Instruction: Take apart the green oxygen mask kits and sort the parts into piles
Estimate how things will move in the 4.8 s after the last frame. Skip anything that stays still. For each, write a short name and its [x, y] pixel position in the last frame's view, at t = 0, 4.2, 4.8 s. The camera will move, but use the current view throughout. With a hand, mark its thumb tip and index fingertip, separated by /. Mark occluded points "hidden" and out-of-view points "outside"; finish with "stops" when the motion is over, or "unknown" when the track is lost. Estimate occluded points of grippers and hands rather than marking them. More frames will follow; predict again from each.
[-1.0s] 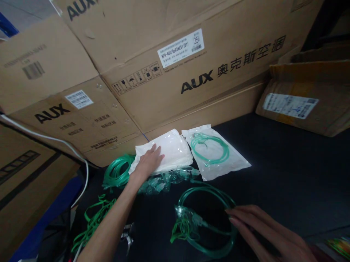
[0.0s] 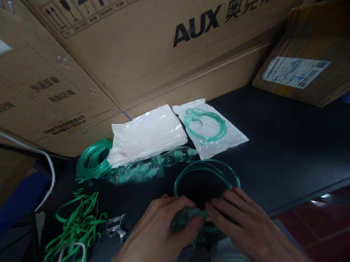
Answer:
coiled green oxygen tubing: [208, 193] [92, 161] [92, 161]
clear green oxygen mask: [187, 218] [150, 186] [166, 186]
left hand: [195, 219]/[200, 212] [56, 167]/[52, 165] unknown

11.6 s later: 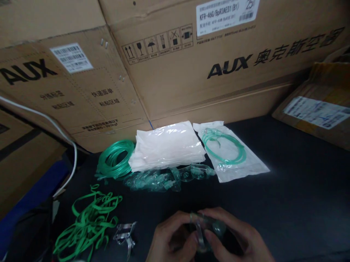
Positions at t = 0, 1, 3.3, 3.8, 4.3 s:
clear green oxygen mask: [209, 230] [220, 222] hidden hidden [215, 244]
metal nose clip: [200, 234] [209, 220] hidden [152, 239] hidden
left hand: [201, 233]/[205, 224] [209, 231]/[213, 236] unknown
right hand: [205, 231]/[195, 221] [212, 225]/[206, 211] unknown

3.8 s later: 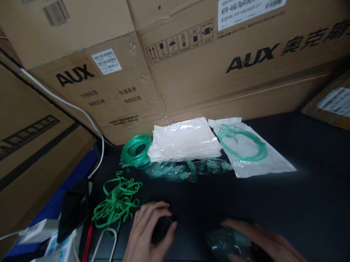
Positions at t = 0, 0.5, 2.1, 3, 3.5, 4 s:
clear green oxygen mask: hidden [231, 231] [217, 163] hidden hidden hidden
white plastic pouch: [249, 147] [249, 147] [249, 147] [253, 143] [320, 173] outside
green oxygen mask with tubing and strap: [242, 143] [242, 143] [242, 143] [247, 139] [305, 163] [329, 183]
left hand: [170, 222]/[171, 216] [167, 212]/[169, 197] [209, 162]/[221, 157] [277, 182]/[281, 171] [325, 200]/[323, 197] outside

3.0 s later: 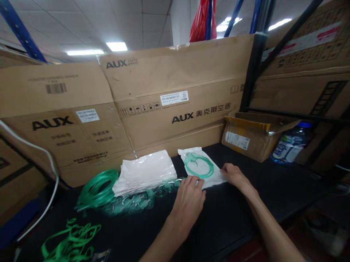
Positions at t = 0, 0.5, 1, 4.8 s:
white plastic pouch: [201, 167] [233, 182] [245, 194] [143, 174]
green oxygen mask with tubing and strap: [199, 165] [228, 177] [237, 188] [210, 207]
left hand: [204, 191]/[205, 183] [226, 197]/[227, 196] [252, 215]/[252, 215] [155, 173]/[151, 168]
right hand: [217, 171]/[219, 167] [250, 189]/[260, 201] [278, 250]/[253, 224] [247, 204]/[235, 194]

